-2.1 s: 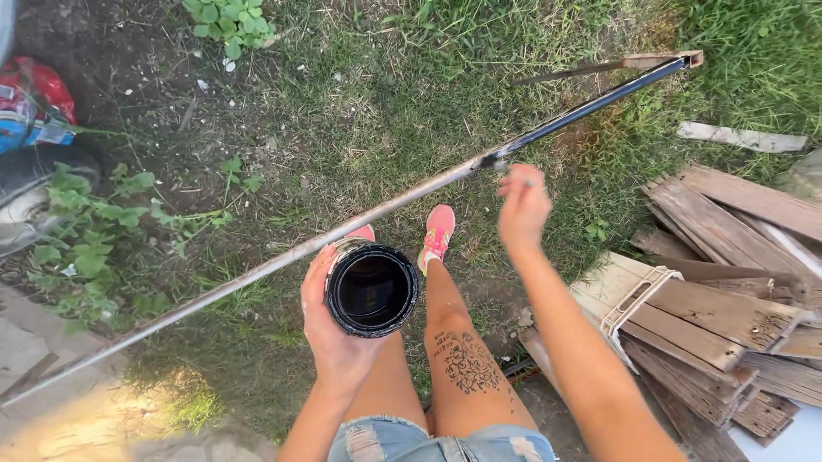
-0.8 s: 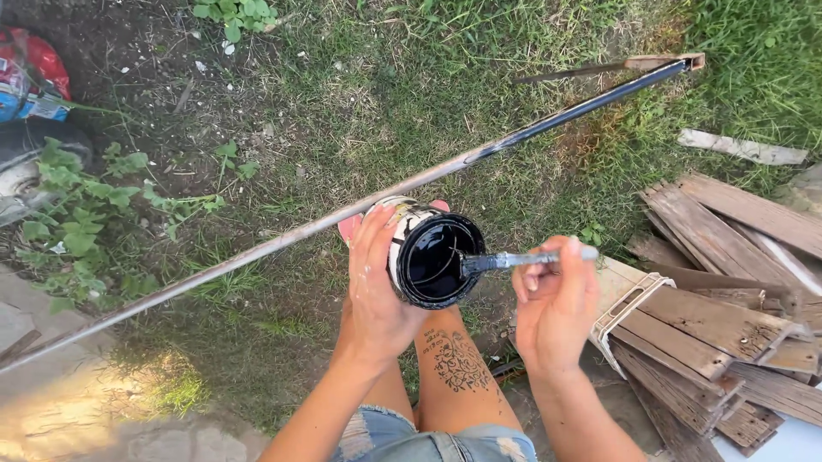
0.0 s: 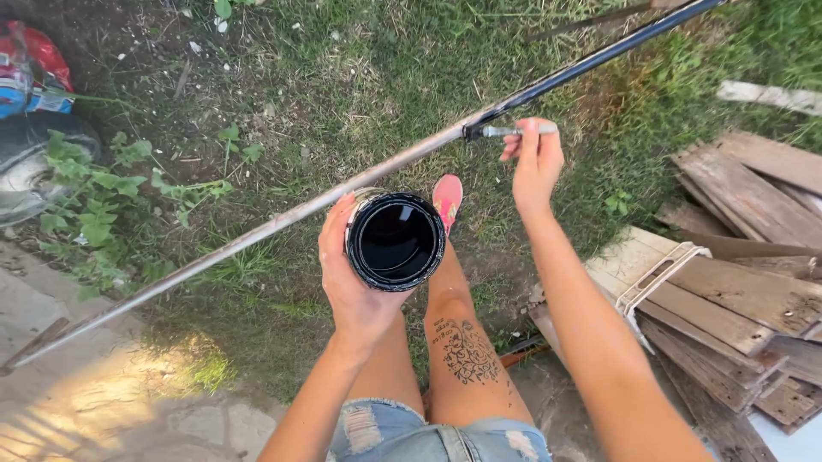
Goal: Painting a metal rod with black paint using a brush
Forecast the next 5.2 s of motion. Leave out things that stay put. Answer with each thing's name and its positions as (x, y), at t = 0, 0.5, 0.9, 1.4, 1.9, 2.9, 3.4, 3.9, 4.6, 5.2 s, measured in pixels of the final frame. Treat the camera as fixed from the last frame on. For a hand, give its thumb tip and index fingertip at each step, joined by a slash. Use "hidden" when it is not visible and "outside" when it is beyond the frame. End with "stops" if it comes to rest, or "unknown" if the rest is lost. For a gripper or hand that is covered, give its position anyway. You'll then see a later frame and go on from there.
can of black paint: (393, 239) (400, 238) (396, 239) (395, 240) (363, 244) (334, 242) (329, 244) (322, 241) (367, 239) (359, 246)
small paintbrush with gray handle: (506, 131) (488, 133) (513, 124) (445, 148) (571, 84) (426, 167) (507, 124) (417, 184) (480, 157) (461, 156)
left hand: (422, 256)/(349, 214) (427, 254)/(357, 211) (421, 255)/(349, 212) (421, 255)/(350, 211) (392, 255)/(314, 219) (374, 245)/(282, 220) (366, 246)/(275, 220) (357, 245)/(269, 216) (397, 260)/(321, 211) (392, 251)/(312, 218)
right hand: (535, 124)/(520, 126) (489, 150)/(484, 155) (525, 130)/(516, 136) (441, 157)/(443, 156) (567, 82)/(559, 89) (428, 175)/(429, 177) (499, 123)/(498, 124) (424, 187)/(421, 187) (487, 180)/(486, 167) (458, 183)/(462, 173)

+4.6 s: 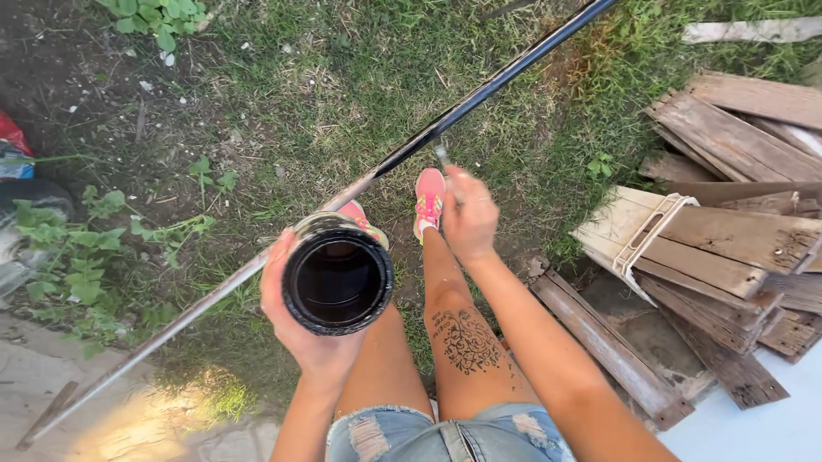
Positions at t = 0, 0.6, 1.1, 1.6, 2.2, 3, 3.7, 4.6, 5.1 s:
can of black paint: (337, 276) (332, 281) (313, 290) (300, 304) (282, 321) (327, 371) (385, 387) (394, 383) (379, 431)
small paintbrush with gray handle: (444, 159) (427, 159) (405, 178) (337, 221) (373, 193) (355, 270) outside (437, 153) (361, 265)
left hand: (371, 289)/(284, 258) (367, 277)/(278, 265) (343, 280)/(256, 277) (330, 291)/(244, 292) (314, 306)/(224, 312) (360, 360)/(267, 364) (422, 383)/(342, 379) (428, 380)/(348, 378) (418, 422)/(329, 435)
right hand: (455, 181)/(453, 168) (429, 186)/(431, 175) (419, 198)/(415, 192) (353, 248)/(348, 231) (374, 217)/(374, 211) (361, 262)/(358, 260) (690, 9)/outside (439, 168)/(448, 175) (374, 274)/(363, 272)

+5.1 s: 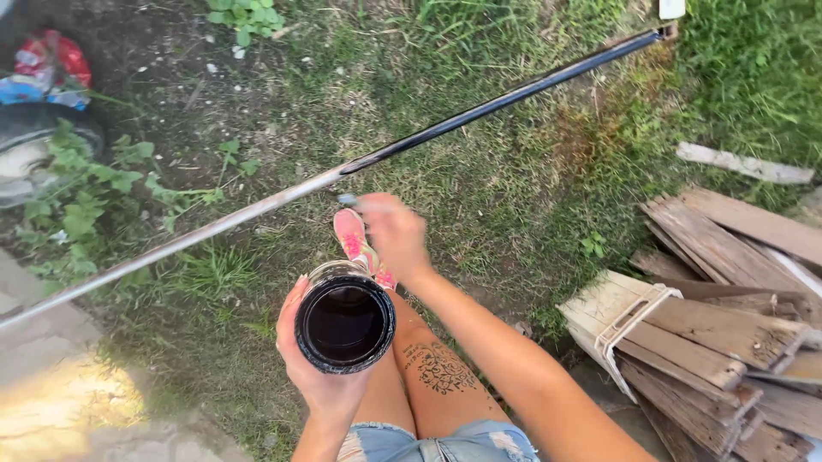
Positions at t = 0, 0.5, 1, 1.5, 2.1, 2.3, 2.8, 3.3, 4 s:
can of black paint: (344, 320) (372, 330) (348, 355) (301, 339) (194, 286) (176, 277) (158, 273) (151, 278) (148, 272)
small paintbrush with gray handle: (363, 203) (458, 353) (447, 331) (375, 340) (316, 270) (354, 205) (387, 170) (324, 193) (345, 181)
left hand: (383, 330)/(298, 300) (388, 339)/(329, 305) (375, 355)/(292, 343) (341, 347)/(240, 332) (224, 285)/(183, 263) (211, 287)/(122, 252) (186, 286)/(115, 244) (172, 292)/(106, 250) (174, 289)/(106, 245)
right hand: (372, 214)/(363, 210) (477, 354)/(475, 346) (485, 315)/(472, 322) (419, 339)/(395, 342) (347, 266)/(331, 263) (369, 206)/(367, 201) (387, 172)/(386, 168) (333, 195)/(326, 195) (355, 184)/(353, 184)

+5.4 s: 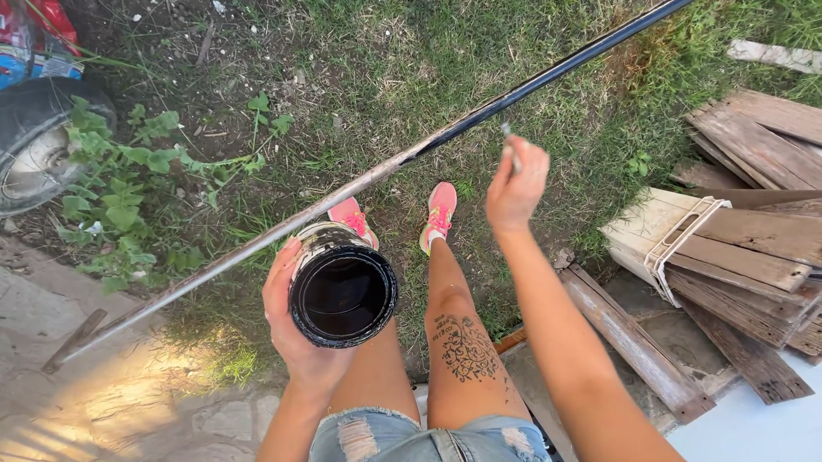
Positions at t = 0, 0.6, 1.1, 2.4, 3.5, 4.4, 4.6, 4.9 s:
can of black paint: (342, 290) (339, 296) (328, 301) (296, 314) (361, 374) (518, 430) (510, 430) (502, 420)
small paintbrush with gray handle: (510, 144) (366, 213) (456, 157) (396, 167) (388, 237) (574, 439) (575, 435) (577, 421)
left hand: (367, 302)/(292, 267) (364, 305)/(286, 275) (352, 313)/(278, 281) (328, 313)/(242, 299) (388, 374)/(312, 368) (518, 428)/(488, 419) (515, 427)/(479, 423) (514, 413)/(468, 419)
right hand: (505, 152)/(506, 140) (371, 220)/(371, 212) (452, 165)/(454, 157) (398, 162)/(399, 161) (396, 240)/(388, 231) (578, 438)/(578, 428) (577, 436)/(573, 425) (605, 413)/(589, 414)

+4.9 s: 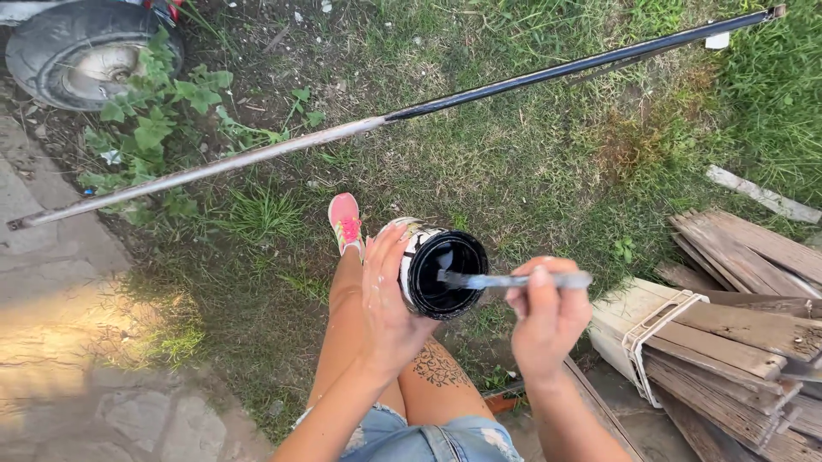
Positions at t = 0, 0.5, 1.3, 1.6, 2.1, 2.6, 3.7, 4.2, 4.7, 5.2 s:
can of black paint: (439, 271) (361, 262) (243, 257) (209, 238) (184, 203) (163, 167) (126, 167) (124, 165) (163, 181) (163, 174)
small paintbrush with gray handle: (511, 280) (431, 276) (353, 246) (374, 159) (397, 126) (298, 152) (417, 125) (408, 132) (362, 146) (365, 148)
left hand: (452, 283)/(406, 243) (393, 280)/(315, 236) (285, 271)/(191, 238) (254, 252)/(157, 210) (220, 226)/(134, 174) (196, 195)/(115, 133) (155, 191)/(85, 134) (152, 189)/(83, 133) (182, 204)/(126, 146) (181, 199)/(126, 140)
right hand: (539, 271)/(523, 272) (465, 281)/(442, 279) (362, 255)/(356, 242) (391, 156)/(384, 156) (403, 122)/(404, 122) (304, 154)/(305, 147) (416, 127)/(417, 127) (405, 136)/(407, 130) (362, 147)/(360, 144) (363, 155)/(365, 148)

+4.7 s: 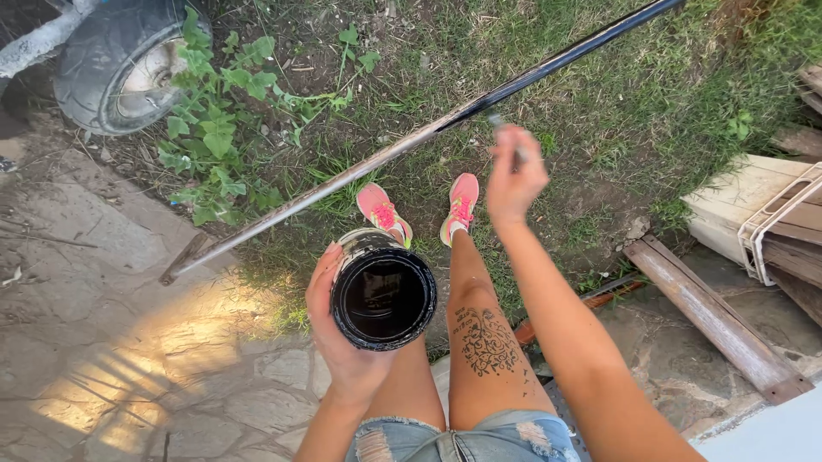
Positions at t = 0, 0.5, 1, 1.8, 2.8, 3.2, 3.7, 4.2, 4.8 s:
can of black paint: (381, 293) (382, 287) (367, 287) (326, 300) (333, 302) (331, 304) (337, 335) (387, 430) (397, 275)
small paintbrush with gray handle: (505, 133) (502, 131) (495, 133) (453, 150) (392, 166) (469, 140) (369, 221) (486, 244) (495, 193)
left hand: (405, 308)/(334, 267) (406, 306)/(334, 263) (394, 303)/(318, 263) (361, 315)/(273, 277) (360, 311)/(277, 280) (362, 318)/(279, 287) (369, 341)/(282, 319) (434, 400)/(334, 427) (408, 287)/(372, 252)
right hand: (507, 135)/(502, 131) (502, 141)/(501, 130) (488, 146)/(494, 133) (460, 158)/(455, 150) (397, 171)/(394, 164) (464, 144)/(468, 141) (364, 227)/(364, 212) (495, 250)/(492, 237) (513, 201)/(509, 195)

